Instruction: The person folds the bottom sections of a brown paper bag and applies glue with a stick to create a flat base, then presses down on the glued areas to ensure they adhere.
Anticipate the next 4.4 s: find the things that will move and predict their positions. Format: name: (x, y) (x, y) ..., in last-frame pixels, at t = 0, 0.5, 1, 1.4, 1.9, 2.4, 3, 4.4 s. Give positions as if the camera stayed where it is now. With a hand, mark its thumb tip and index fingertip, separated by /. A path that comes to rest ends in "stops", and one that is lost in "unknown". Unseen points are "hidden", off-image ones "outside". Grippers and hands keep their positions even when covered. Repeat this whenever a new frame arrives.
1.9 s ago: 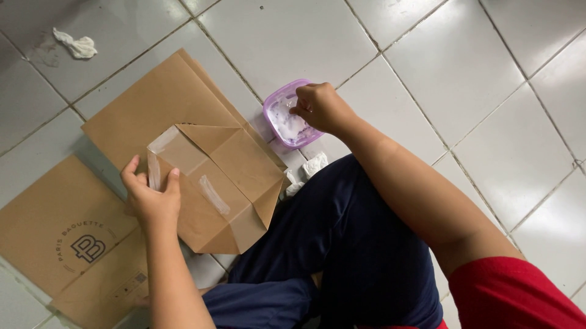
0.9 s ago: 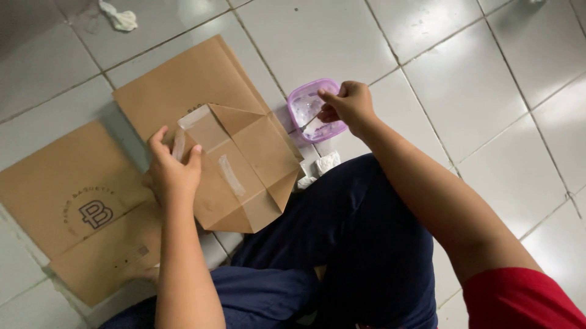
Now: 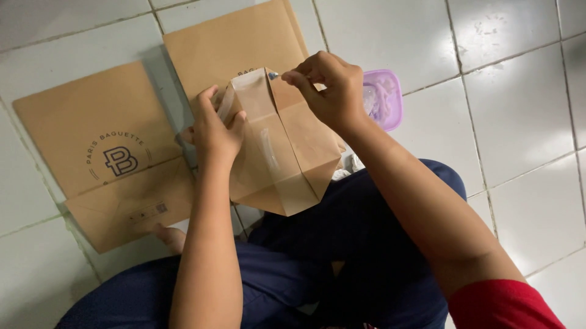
thin glue applicator stick with blue tip: (279, 76) (281, 77) (272, 71) (276, 75) (292, 87) (318, 92) (288, 82) (270, 74)
right hand: (285, 72)/(303, 78) (288, 74)/(303, 81) (279, 70)/(291, 78) (276, 81)/(292, 82) (291, 81)/(310, 83) (303, 75)/(330, 80) (293, 77)/(307, 81) (284, 76)/(284, 76)

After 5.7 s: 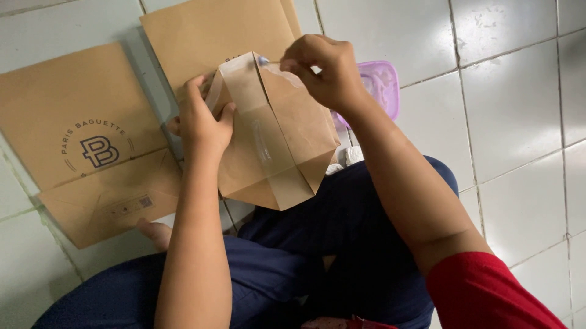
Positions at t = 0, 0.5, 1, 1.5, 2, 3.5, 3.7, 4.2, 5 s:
thin glue applicator stick with blue tip: (273, 62) (272, 62) (316, 70) (366, 83) (372, 80) (378, 64) stops
crumpled white tissue wad: (353, 154) (353, 154) (353, 154) (353, 154) (353, 154) hidden (205, 101) (194, 95) (231, 55)
left hand: (229, 107)/(205, 81) (230, 108)/(205, 81) (231, 102)/(208, 77) (230, 93)/(208, 71) (211, 94)/(204, 64) (211, 118)/(186, 92) (206, 111)/(182, 90) (199, 109)/(195, 107) (193, 110)/(191, 105)
right hand: (284, 61)/(288, 64) (283, 63)/(283, 67) (322, 55)/(337, 61) (380, 68)/(392, 75) (382, 82)/(409, 95) (274, 104)/(266, 90) (231, 106)/(223, 95) (207, 115)/(212, 115) (242, 56)/(237, 66)

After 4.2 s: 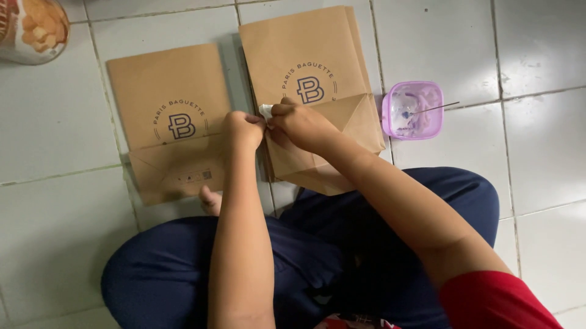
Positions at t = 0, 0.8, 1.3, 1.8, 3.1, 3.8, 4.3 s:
crumpled white tissue wad: (267, 111) (306, 82) (347, 66) (322, 63) (296, 119) (342, 109) (320, 131)
left hand: (266, 124)/(262, 122) (263, 124)/(260, 120) (259, 121)/(258, 123) (255, 122)/(253, 125) (266, 124)/(263, 125) (263, 109)/(255, 115) (263, 103)/(257, 111)
right hand: (275, 130)/(279, 130) (316, 85)/(310, 92) (364, 59)/(362, 67) (337, 70)/(332, 69) (300, 128)/(300, 131) (348, 121)/(346, 123) (336, 138)/(330, 142)

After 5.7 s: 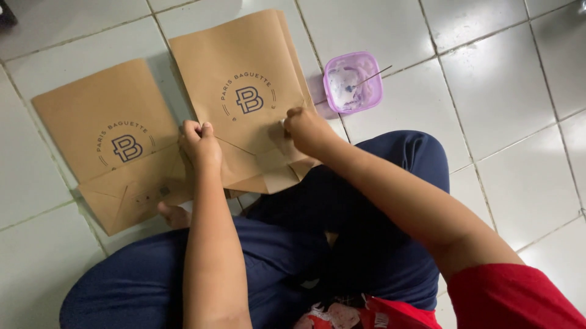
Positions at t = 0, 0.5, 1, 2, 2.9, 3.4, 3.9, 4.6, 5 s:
thin glue applicator stick with blue tip: (370, 78) (370, 78) (370, 78) (370, 78) (370, 78) (367, 91) (356, 95) (254, 157) (238, 167)
crumpled white tissue wad: (285, 122) hidden hidden hidden (346, 153) stops
left hand: (206, 124)/(202, 134) (198, 121)/(197, 130) (195, 118)/(181, 118) (237, 168)/(225, 159) (235, 184)/(243, 183) (265, 182)/(260, 209) (275, 186)/(278, 190) (281, 187)/(290, 180) (283, 186)/(294, 181)
right hand: (298, 134)/(293, 133) (329, 107)/(329, 102) (332, 127)/(335, 121) (308, 144)/(299, 143) (407, 87)/(414, 78) (372, 82)/(374, 86) (381, 65)/(386, 75) (251, 147)/(258, 140) (231, 163)/(233, 157)

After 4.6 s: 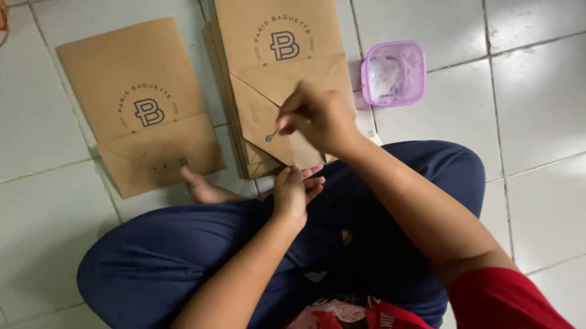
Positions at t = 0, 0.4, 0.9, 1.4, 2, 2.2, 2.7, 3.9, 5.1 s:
thin glue applicator stick with blue tip: (275, 133) (240, 141) (247, 149) (246, 148) (252, 155) (255, 157) (241, 147) (232, 145) (232, 138)
left hand: (293, 168)/(304, 163) (296, 168)/(307, 165) (295, 171)/(308, 169) (292, 170)/(307, 169) (287, 168)/(303, 169) (287, 169)/(303, 169) (287, 170)/(303, 169) (290, 169)/(305, 170) (292, 155)/(301, 157)
right hand: (274, 121)/(282, 115) (250, 135)/(253, 129) (255, 141)/(255, 139) (253, 141)/(253, 138) (260, 145)/(260, 143) (262, 148)/(260, 144) (255, 143)/(254, 141) (246, 144)/(251, 140) (245, 143)/(253, 135)

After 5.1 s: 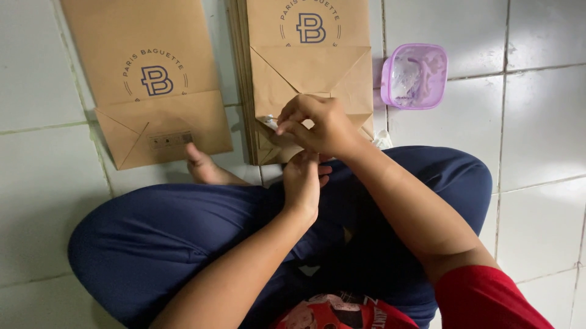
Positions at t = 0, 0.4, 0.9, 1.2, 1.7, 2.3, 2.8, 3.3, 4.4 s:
thin glue applicator stick with blue tip: (274, 119) (291, 140) (297, 147) (289, 137) (296, 142) (274, 129) (258, 115) (274, 124) (451, 57)
left hand: (315, 145)/(323, 148) (311, 152)/(315, 153) (307, 152)/(312, 155) (308, 150)/(312, 152) (313, 152)/(312, 152) (310, 155)/(309, 153) (309, 157)/(310, 156) (312, 157)/(313, 158) (299, 158)/(300, 155)
right hand: (273, 127)/(282, 119) (288, 138)/(305, 128) (292, 137)/(312, 129) (289, 130)/(309, 122) (291, 131)/(309, 125) (270, 120)/(288, 114) (260, 125)/(271, 119) (274, 118)/(286, 112) (463, 50)/(486, 64)

